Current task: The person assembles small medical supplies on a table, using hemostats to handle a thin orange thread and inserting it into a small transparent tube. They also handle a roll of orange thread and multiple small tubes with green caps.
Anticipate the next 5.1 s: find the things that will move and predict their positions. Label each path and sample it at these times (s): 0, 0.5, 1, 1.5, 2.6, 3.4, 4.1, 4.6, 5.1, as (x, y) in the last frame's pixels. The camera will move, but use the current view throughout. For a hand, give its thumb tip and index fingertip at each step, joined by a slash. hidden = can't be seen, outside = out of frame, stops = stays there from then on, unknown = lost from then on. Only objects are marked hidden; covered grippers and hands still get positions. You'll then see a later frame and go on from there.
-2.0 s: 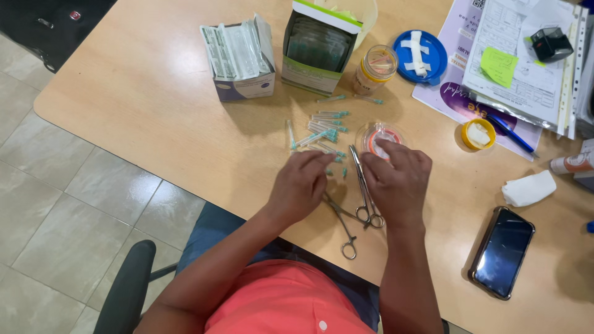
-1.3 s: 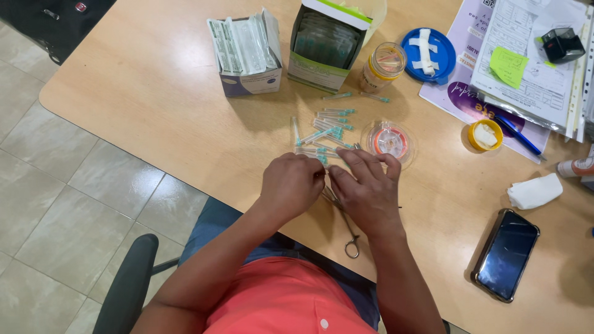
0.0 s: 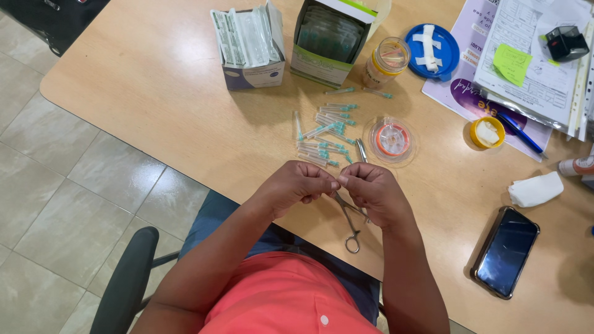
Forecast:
curved metal hemostat: (344, 207) (344, 207) (344, 207) (344, 207) (344, 207) (344, 207) (340, 215) (335, 221) (340, 199)
thin orange thread piece: (337, 183) (338, 183) (341, 181) (339, 183) (342, 181) (329, 175) (322, 167) (322, 166) (331, 188)
left hand: (336, 187)/(338, 185) (335, 187)/(339, 184) (334, 190)/(337, 187) (333, 190)/(335, 187) (334, 192)/(336, 189) (327, 175)/(328, 173) (320, 166)/(317, 169) (320, 166)/(317, 168) (328, 190)/(329, 189)
right hand: (340, 181)/(343, 181) (342, 181)/(343, 179) (350, 170)/(346, 169) (343, 178)/(346, 180) (349, 168)/(352, 171) (353, 211)/(362, 197) (354, 250)/(363, 224) (351, 253)/(353, 235) (357, 246)/(320, 240)

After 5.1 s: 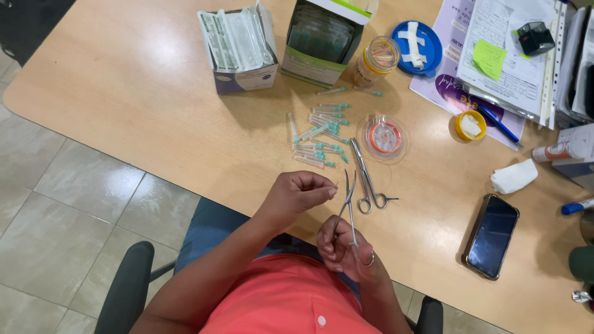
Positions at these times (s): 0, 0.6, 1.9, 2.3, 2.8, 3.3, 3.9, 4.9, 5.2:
curved metal hemostat: (348, 201) (345, 203) (342, 211) (343, 208) (342, 225) (343, 215) (342, 217) (342, 237) (340, 235)
thin orange thread piece: (336, 189) (340, 198) (336, 200) (336, 200) (334, 194) (339, 206) (337, 206) (331, 205) (329, 205)
left hand: (334, 192)/(333, 190) (338, 200)/(339, 197) (331, 200)/(336, 197) (330, 201)/(334, 198) (331, 196)/(333, 193) (335, 207)/(339, 203) (333, 206)/(337, 204) (327, 208)/(331, 206) (326, 207)/(330, 205)
right hand: (371, 248)/(329, 243) (376, 250)/(331, 249) (352, 254)/(337, 257) (370, 248)/(336, 254) (378, 271)/(327, 268) (377, 255)/(333, 260) (370, 254)/(339, 263) (334, 278)/(339, 268) (328, 275)/(337, 275)

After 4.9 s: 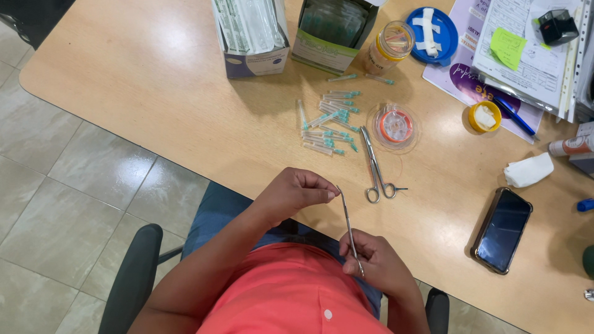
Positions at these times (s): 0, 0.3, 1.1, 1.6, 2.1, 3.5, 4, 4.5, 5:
curved metal hemostat: (348, 225) (346, 224) (344, 226) (342, 213) (343, 191) (345, 196) stops
thin orange thread piece: (338, 193) (336, 192) (335, 193) (325, 177) (333, 174) (354, 153) (357, 165) (355, 169) (352, 168)
left hand: (334, 195)/(338, 194) (333, 194)/(337, 193) (331, 196)/(337, 193) (319, 177)/(324, 178) (330, 175)/(330, 175) (346, 157)/(350, 148) (352, 179)/(357, 168) (348, 185)/(353, 173) (345, 183)/(351, 173)
right hand: (338, 265)/(344, 257) (333, 263)/(342, 264) (330, 263)/(338, 264) (354, 247)/(365, 218) (359, 222)/(361, 220) (354, 153)/(352, 155) (362, 149)/(359, 152) (360, 153)/(357, 158) (358, 152)/(354, 159)

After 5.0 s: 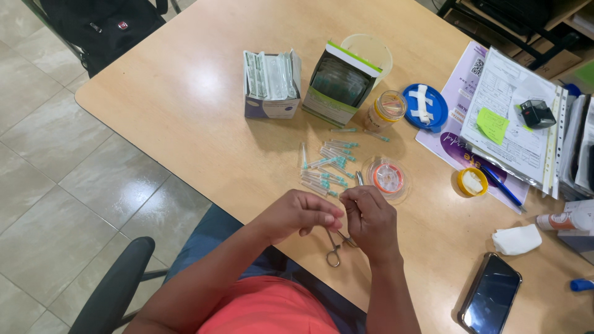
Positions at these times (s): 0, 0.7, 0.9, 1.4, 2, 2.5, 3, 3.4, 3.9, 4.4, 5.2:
thin orange thread piece: (341, 208) (330, 198) (338, 208) (336, 204) (337, 207) (330, 197) (330, 198) (331, 198) (329, 200) stops
left hand: (333, 221)/(340, 213) (323, 191)/(328, 182) (333, 223)/(339, 215) (331, 211)/(338, 203) (331, 214)/(338, 207) (324, 192)/(327, 182) (325, 197)/(333, 189) (325, 203)/(332, 198) (323, 202)/(329, 196) (326, 202)/(330, 195) (329, 201)/(333, 194)
right hand: (347, 194)/(343, 199) (330, 204)/(328, 209) (343, 195)/(341, 199) (341, 196)/(338, 201) (340, 197)/(337, 202) (330, 199)/(331, 204) (331, 200)/(331, 204) (337, 197)/(336, 201) (336, 196)/(333, 199) (339, 198)/(333, 199) (339, 202)/(334, 204)

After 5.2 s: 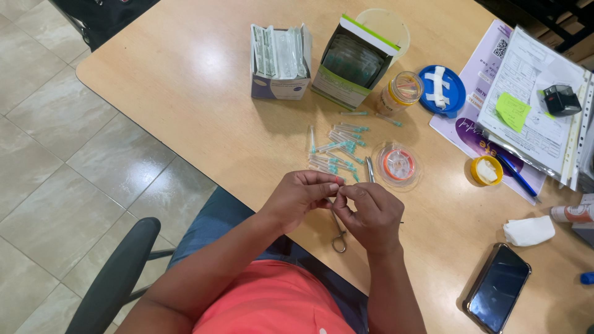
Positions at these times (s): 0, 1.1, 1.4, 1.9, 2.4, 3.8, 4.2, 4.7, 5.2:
thin orange thread piece: (339, 189) (338, 197) (335, 189) (336, 182) (336, 184) (332, 182) (334, 194) (333, 196) (334, 201)
left hand: (338, 188)/(341, 180) (336, 204)/(337, 181) (337, 200)/(334, 178) (335, 188)/(327, 169) (336, 186)/(327, 167) (333, 192)/(329, 169) (333, 204)/(336, 179) (331, 207)/(336, 182) (331, 212)/(339, 185)
right hand: (348, 188)/(343, 191) (342, 201)/(345, 182) (343, 188)/(345, 182) (346, 186)/(346, 183) (340, 192)/(366, 181) (358, 182)/(361, 174) (357, 184)/(363, 172) (351, 191)/(354, 187) (352, 194)/(358, 181)

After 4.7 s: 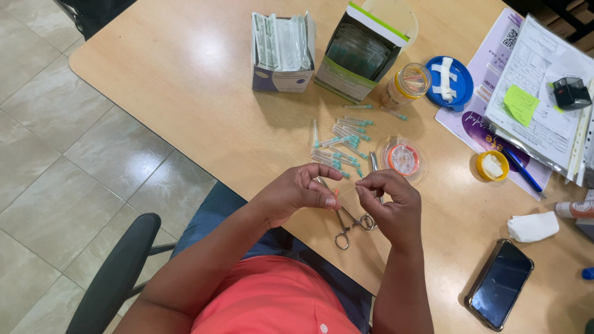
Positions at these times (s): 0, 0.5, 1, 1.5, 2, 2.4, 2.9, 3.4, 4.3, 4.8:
thin orange thread piece: (337, 192) (338, 198) (340, 181) (344, 179) (344, 182) (339, 184) (332, 203) (326, 203) (341, 193) (340, 192)
left hand: (335, 204)/(340, 178) (335, 209)/(343, 181) (340, 190)/(333, 164) (346, 183)/(334, 161) (343, 182)/(333, 160) (337, 178)/(330, 156) (330, 206)/(337, 161) (324, 204)/(327, 158) (338, 196)/(344, 168) (339, 193)/(342, 189)
right hand: (355, 187)/(359, 183) (357, 190)/(363, 177) (356, 185)/(354, 188) (351, 185)/(352, 187) (350, 184)/(347, 186) (342, 186)/(342, 187) (325, 216)/(325, 184) (328, 209)/(326, 200) (346, 188)/(345, 190) (345, 188)/(344, 190)

